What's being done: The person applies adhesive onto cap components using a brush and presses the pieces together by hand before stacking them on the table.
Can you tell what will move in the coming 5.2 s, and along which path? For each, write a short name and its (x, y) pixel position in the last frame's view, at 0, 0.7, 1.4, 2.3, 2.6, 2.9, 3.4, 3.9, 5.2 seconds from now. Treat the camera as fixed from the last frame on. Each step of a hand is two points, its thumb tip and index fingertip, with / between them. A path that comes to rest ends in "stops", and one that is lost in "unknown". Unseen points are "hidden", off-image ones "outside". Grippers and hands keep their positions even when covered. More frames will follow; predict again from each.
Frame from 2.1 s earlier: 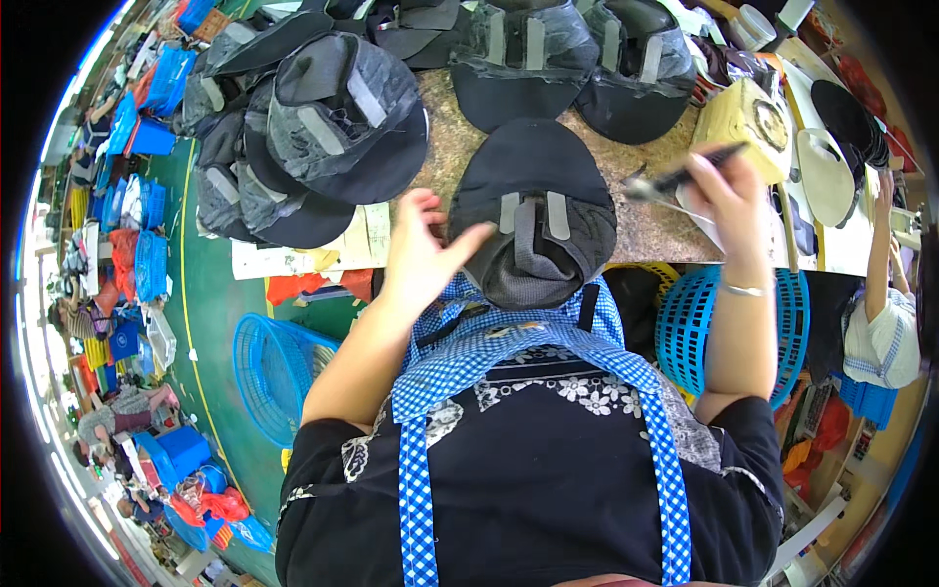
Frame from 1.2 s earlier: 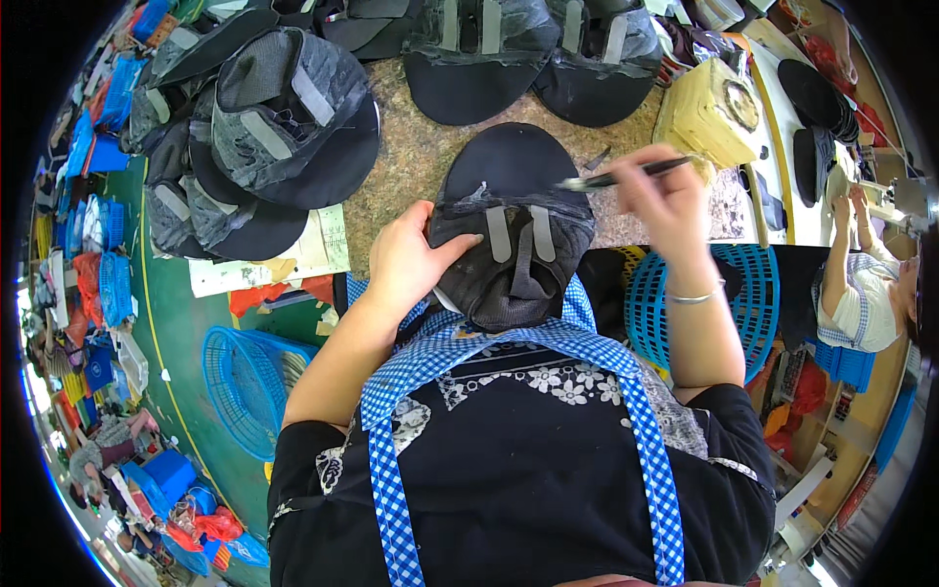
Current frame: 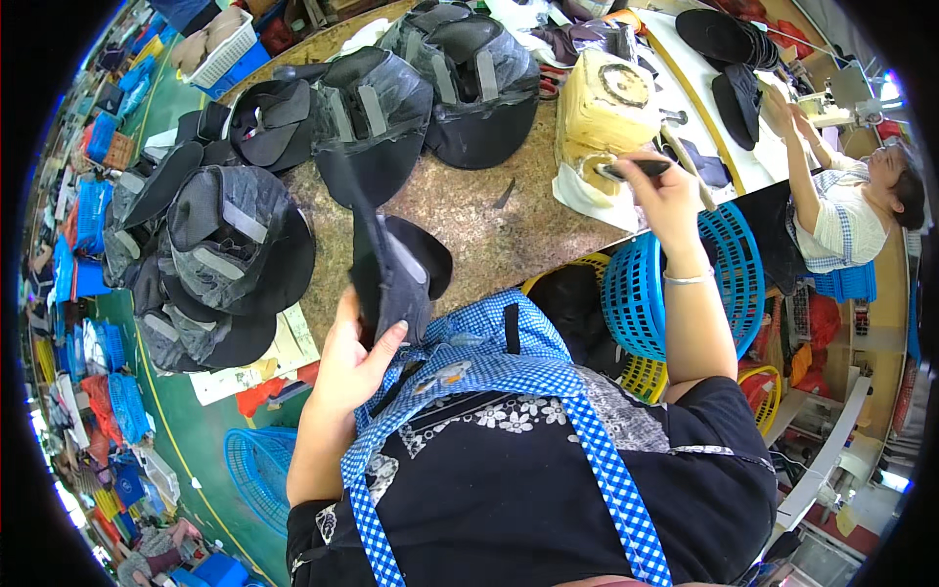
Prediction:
black fabric cap piece with grey strips: (393, 264) (403, 250) (408, 225) (386, 284) (391, 284) (387, 283) (391, 268) (403, 253) (294, 35)
black-handled glue brush: (634, 169) (507, 218) (542, 273) (632, 212) (506, 273) (495, 254) (611, 189) (670, 156) (629, 166)
left hand: (394, 319)/(371, 271) (393, 266)/(419, 244) (414, 243)/(427, 215) (421, 275)/(433, 264) (407, 261)/(423, 243) (393, 250)/(409, 231) (434, 280)/(411, 228) (388, 290)/(407, 269) (274, 45)/(298, 35)
right hand: (622, 165)/(625, 162) (510, 234)/(504, 223) (539, 273)/(539, 272) (636, 191)/(633, 195) (499, 281)/(501, 269) (488, 274)/(495, 260) (600, 191)/(597, 193) (656, 148)/(655, 155) (670, 164)/(654, 155)

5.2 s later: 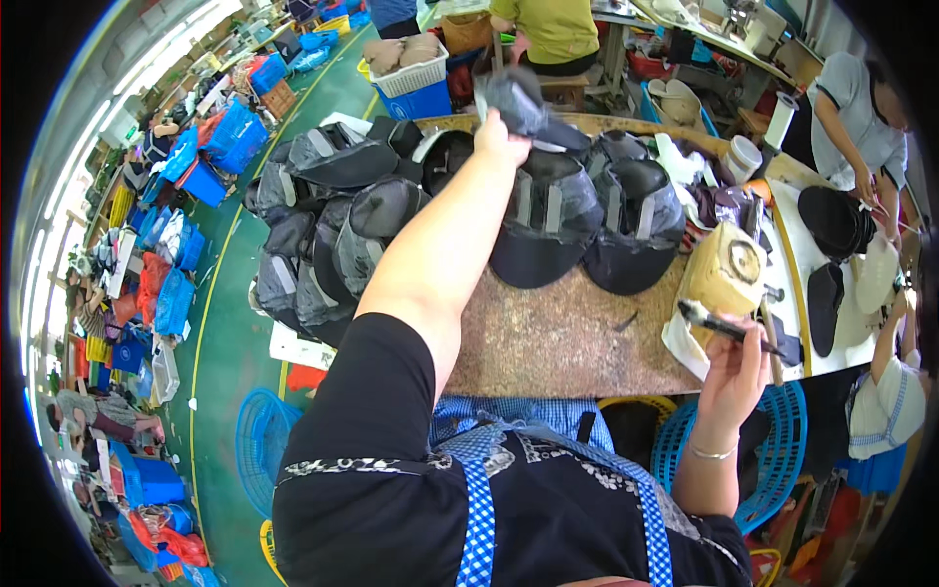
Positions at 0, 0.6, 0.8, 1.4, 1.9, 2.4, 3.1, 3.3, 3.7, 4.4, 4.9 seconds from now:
black fabric cap piece with grey strips: (525, 112) (524, 150) stops
black fabric cap piece with grey strips: (446, 157) (462, 172) (474, 170) (465, 94) (480, 329) (492, 370) (536, 352) (531, 354) (534, 371) stops
black-handled glue brush: (729, 327) (715, 337) (723, 345) (730, 328) (762, 323) hidden hidden hidden (551, 335) (618, 313) (600, 359)
black cone-shaped cover: hidden hidden hidden (524, 127) (524, 127) (595, 329) (704, 206) stops
left hand: (488, 101)/(508, 102) (417, 138)/(424, 134) (436, 98)/(435, 92) (417, 95)/(418, 88) (457, 393)/(460, 370) (434, 381)/(446, 353) (478, 382)/(496, 343) (491, 372)/(501, 352) (506, 393)/(512, 388) (506, 395)/(513, 396) (502, 394)/(511, 398)
right hand: (758, 333)/(749, 324) (740, 333)/(731, 330) (747, 343)/(741, 337) (722, 323)/(723, 321) (757, 316)/(758, 315) (630, 335)/(632, 324) (719, 194)/(729, 187) (705, 199)/(727, 186) (555, 331)/(562, 313) (596, 316)/(613, 300) (583, 348)/(593, 345)

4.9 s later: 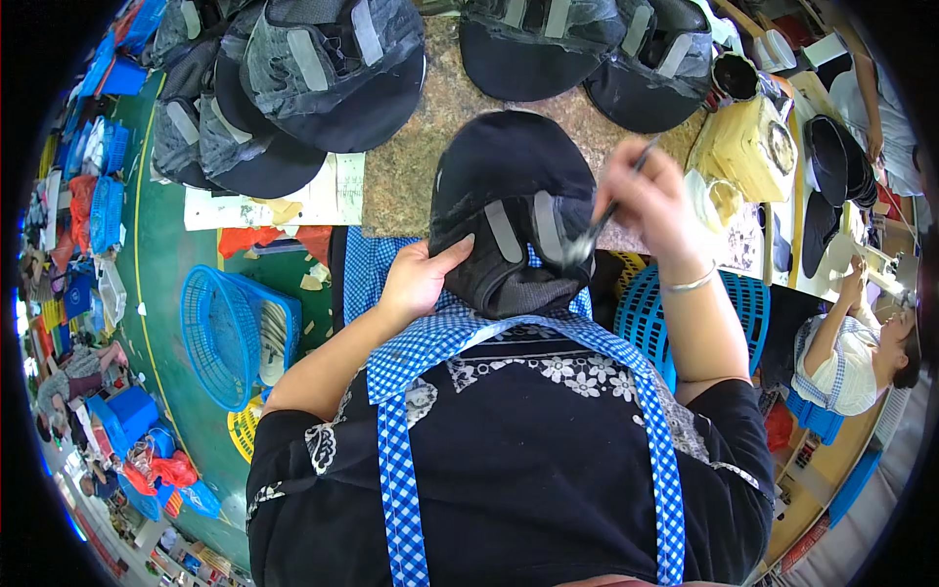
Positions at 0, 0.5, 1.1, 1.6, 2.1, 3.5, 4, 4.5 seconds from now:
black fabric cap piece with grey strips: (512, 214) (498, 213) (526, 154) (554, 155) (558, 142) (510, 183) (521, 175) (493, 162)
black-handled glue brush: (609, 208) (736, 164) (757, 219) (650, 182) (648, 228) (611, 261) (612, 234) (720, 204)
left hand: (468, 238)/(478, 244) (430, 215)/(442, 191) (505, 191)/(527, 187) (532, 157)/(561, 164) (539, 136)/(566, 145) (528, 180)/(538, 173) (515, 129)/(523, 126) (528, 238)/(524, 184)
right hand: (588, 190)/(601, 189) (765, 165)/(753, 169) (767, 206)/(764, 209) (635, 208)/(636, 195) (640, 238)/(644, 233) (636, 269)/(643, 260) (640, 245)/(647, 240) (720, 201)/(726, 201)

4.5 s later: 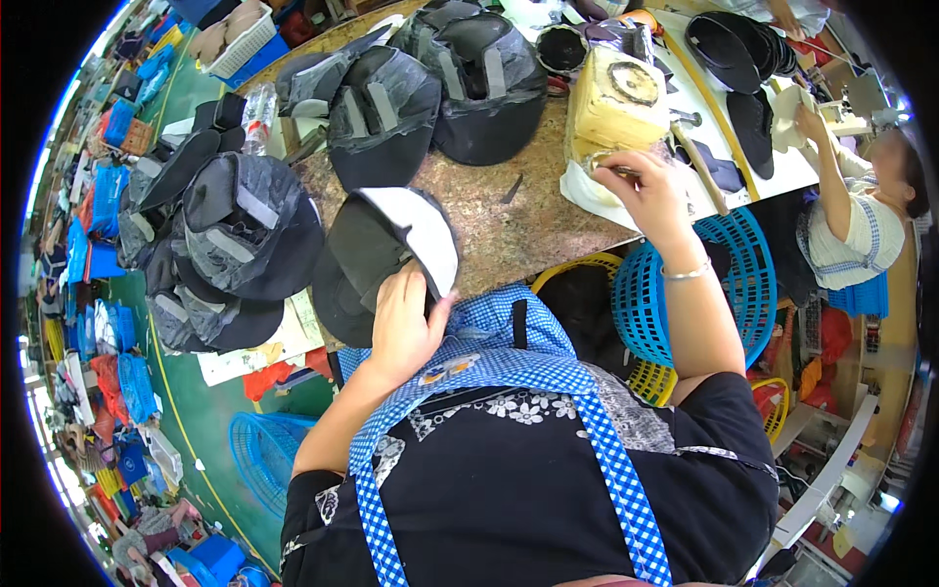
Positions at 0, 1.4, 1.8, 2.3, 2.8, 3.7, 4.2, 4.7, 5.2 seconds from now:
black fabric cap piece with grey strips: (384, 261) (379, 256) (384, 279) (259, 96) (280, 89) (280, 89) hidden hidden hidden
black-handled glue brush: (622, 170) (490, 212) (632, 147) (616, 149) (616, 149) hidden hidden hidden hidden
black cone-shaped cover: (560, 50) (560, 50) (560, 50) (560, 50) (560, 47) (617, 160) (624, 130) hidden hidden
left hand: (452, 302)/(426, 262) (314, 223)/(363, 194) (396, 345)/(379, 292) (264, 126)/(274, 117) (379, 192)/(381, 191) (408, 285)/(410, 282) (370, 383)/(376, 388) (372, 444)/(377, 445) (437, 454)/(442, 452)
right hand: (606, 172)/(614, 167) (458, 254)/(465, 234) (618, 138)/(653, 123) outside/(590, 14) (547, 26)/(562, 32) (612, 168)/(639, 135) (466, 171)/(449, 122) (438, 284)/(397, 269) (393, 268)/(344, 281)

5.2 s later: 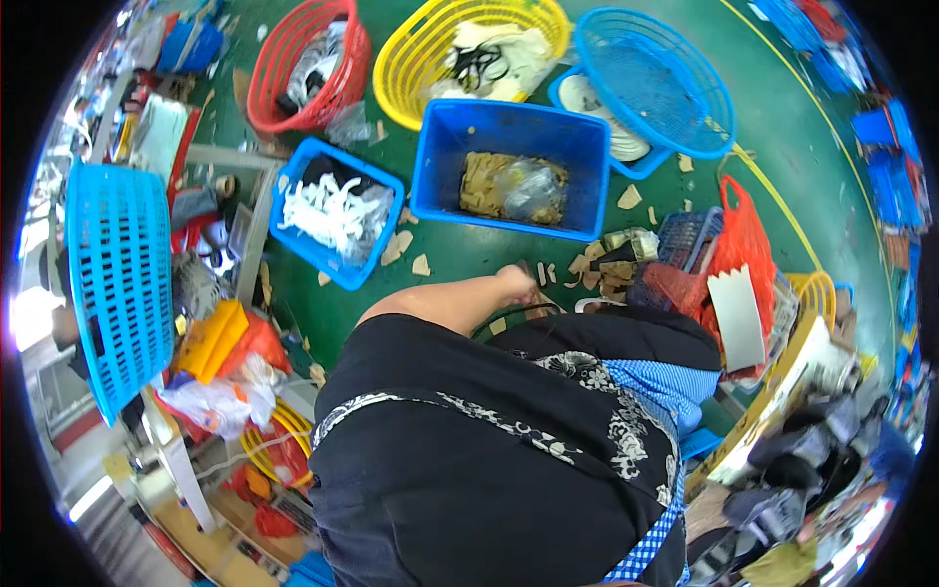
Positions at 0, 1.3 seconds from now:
left hand: (534, 284)/(531, 291) (402, 236)/(379, 237)
right hand: (676, 493)/(706, 490) (732, 485)/(745, 464)

